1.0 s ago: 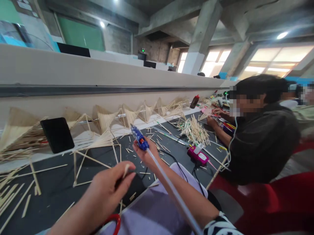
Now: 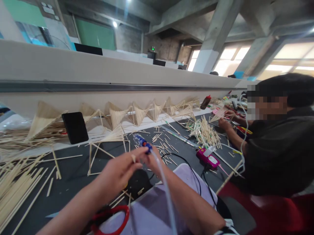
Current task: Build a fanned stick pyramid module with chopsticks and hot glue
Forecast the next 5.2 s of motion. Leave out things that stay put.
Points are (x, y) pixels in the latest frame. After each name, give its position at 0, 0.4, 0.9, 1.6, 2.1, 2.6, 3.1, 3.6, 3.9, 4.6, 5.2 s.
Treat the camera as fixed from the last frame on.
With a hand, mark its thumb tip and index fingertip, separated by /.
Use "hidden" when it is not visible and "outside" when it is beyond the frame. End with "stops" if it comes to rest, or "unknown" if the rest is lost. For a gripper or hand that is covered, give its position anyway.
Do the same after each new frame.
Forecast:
blue hot glue gun: (143, 144) (142, 142) (150, 140) (141, 150) (142, 149) (142, 150) (142, 150) (147, 149) (143, 152) stops
single wooden chopstick: (133, 159) (101, 136) (125, 147) (95, 132) (98, 134) (99, 134) (98, 134) (114, 166) stops
left hand: (137, 163)/(145, 151) (108, 135)/(104, 131) (129, 145)/(129, 146) (102, 132)/(102, 130) (105, 133)/(106, 132) (107, 134)/(107, 132) (106, 133)/(104, 132) (118, 164)/(128, 152) (118, 164)/(128, 153) (118, 165)/(128, 154) (118, 163)/(127, 156)
right hand: (138, 153)/(137, 151) (130, 150)/(129, 148) (138, 149)/(138, 147) (133, 156)/(134, 161) (134, 155)/(135, 160) (135, 156)/(136, 165) (134, 156)/(135, 163) (138, 155)/(140, 159) (136, 159)/(138, 163) unknown

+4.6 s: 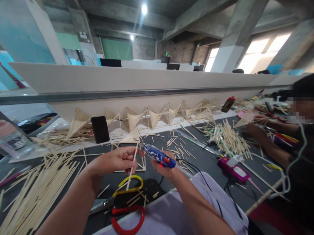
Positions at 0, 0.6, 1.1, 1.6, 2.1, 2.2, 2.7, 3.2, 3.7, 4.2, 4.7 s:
blue hot glue gun: (159, 155) (160, 155) (159, 155) (158, 155) (158, 155) (158, 155) (158, 155) (157, 156) (160, 156) (163, 146) (171, 143)
single wooden chopstick: (132, 166) (132, 166) (132, 165) (130, 162) (133, 165) (133, 164) (134, 162) (133, 165) (130, 163) (127, 160) (124, 157)
left hand: (136, 164)/(145, 155) (136, 162)/(144, 157) (136, 161)/(142, 158) (135, 159)/(139, 158) (137, 162)/(140, 160) (138, 161)/(140, 160) (139, 161)/(139, 159) (139, 161)/(140, 160) (133, 161)/(138, 160) unknown

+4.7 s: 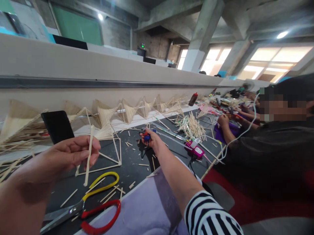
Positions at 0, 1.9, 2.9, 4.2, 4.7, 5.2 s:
single wooden chopstick: (89, 156) (61, 146) (83, 134) hidden (108, 141) (109, 142)
fanned stick pyramid module: (104, 148) (104, 148) (103, 147) (104, 143) (108, 142) (109, 140)
left hand: (91, 151)/(99, 150) (67, 143)/(72, 140) (88, 132)/(85, 127) unknown
right hand: (147, 128)/(143, 133) (144, 134)/(147, 136) (117, 148)/(116, 147) (111, 143)/(114, 147) (115, 147)/(114, 147) (112, 145)/(115, 149)

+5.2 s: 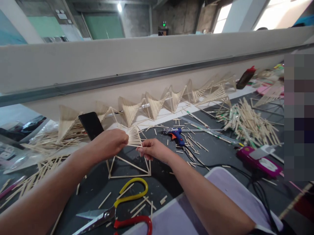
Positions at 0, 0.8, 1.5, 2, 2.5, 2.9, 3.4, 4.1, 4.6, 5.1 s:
fanned stick pyramid module: (131, 153) (131, 153) (128, 153) (115, 156) (107, 161) (103, 163) (105, 164) (115, 161) (111, 163) (106, 168)
left hand: (125, 142)/(124, 147) (124, 142)/(123, 146) (114, 132)/(115, 131) (97, 154)/(100, 154) (96, 158)/(96, 161) (96, 157)/(96, 164) (97, 159)/(100, 162) (104, 157)/(106, 159) (104, 159)/(107, 160) (102, 161)/(107, 163)
right hand: (137, 150)/(141, 154) (138, 148)/(141, 154) (138, 147)/(139, 153) (137, 151)/(141, 158) (137, 154)/(140, 161) (136, 157)/(136, 161) (135, 159)/(134, 161) (137, 151)/(140, 157) (139, 150)/(139, 156) (142, 152)/(142, 156)

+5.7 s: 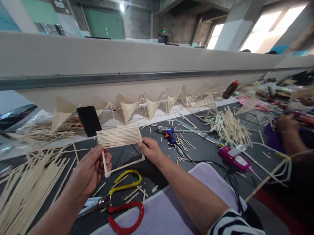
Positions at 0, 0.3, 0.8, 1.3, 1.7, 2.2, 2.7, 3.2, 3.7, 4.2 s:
fanned stick pyramid module: (121, 147) (119, 149) (119, 148) (120, 145) (121, 146) (121, 145) (120, 145) (126, 143) (128, 142) (129, 135)
left hand: (107, 149)/(109, 151) (99, 152)/(104, 154) (97, 153)/(103, 155) (101, 145)/(105, 149) (102, 147)/(106, 149) (99, 147)/(105, 150) (101, 149)/(105, 152) (102, 146)/(110, 145) (111, 152)/(110, 145) (134, 137)/(138, 136)
right hand: (139, 144)/(139, 148) (141, 145)/(139, 148) (141, 146)/(137, 147) (137, 145)/(137, 150) (137, 145)/(139, 151) (138, 145)/(139, 151) (139, 145)/(139, 150) (141, 139)/(140, 145) (139, 137)/(138, 143) (136, 139)/(133, 143)

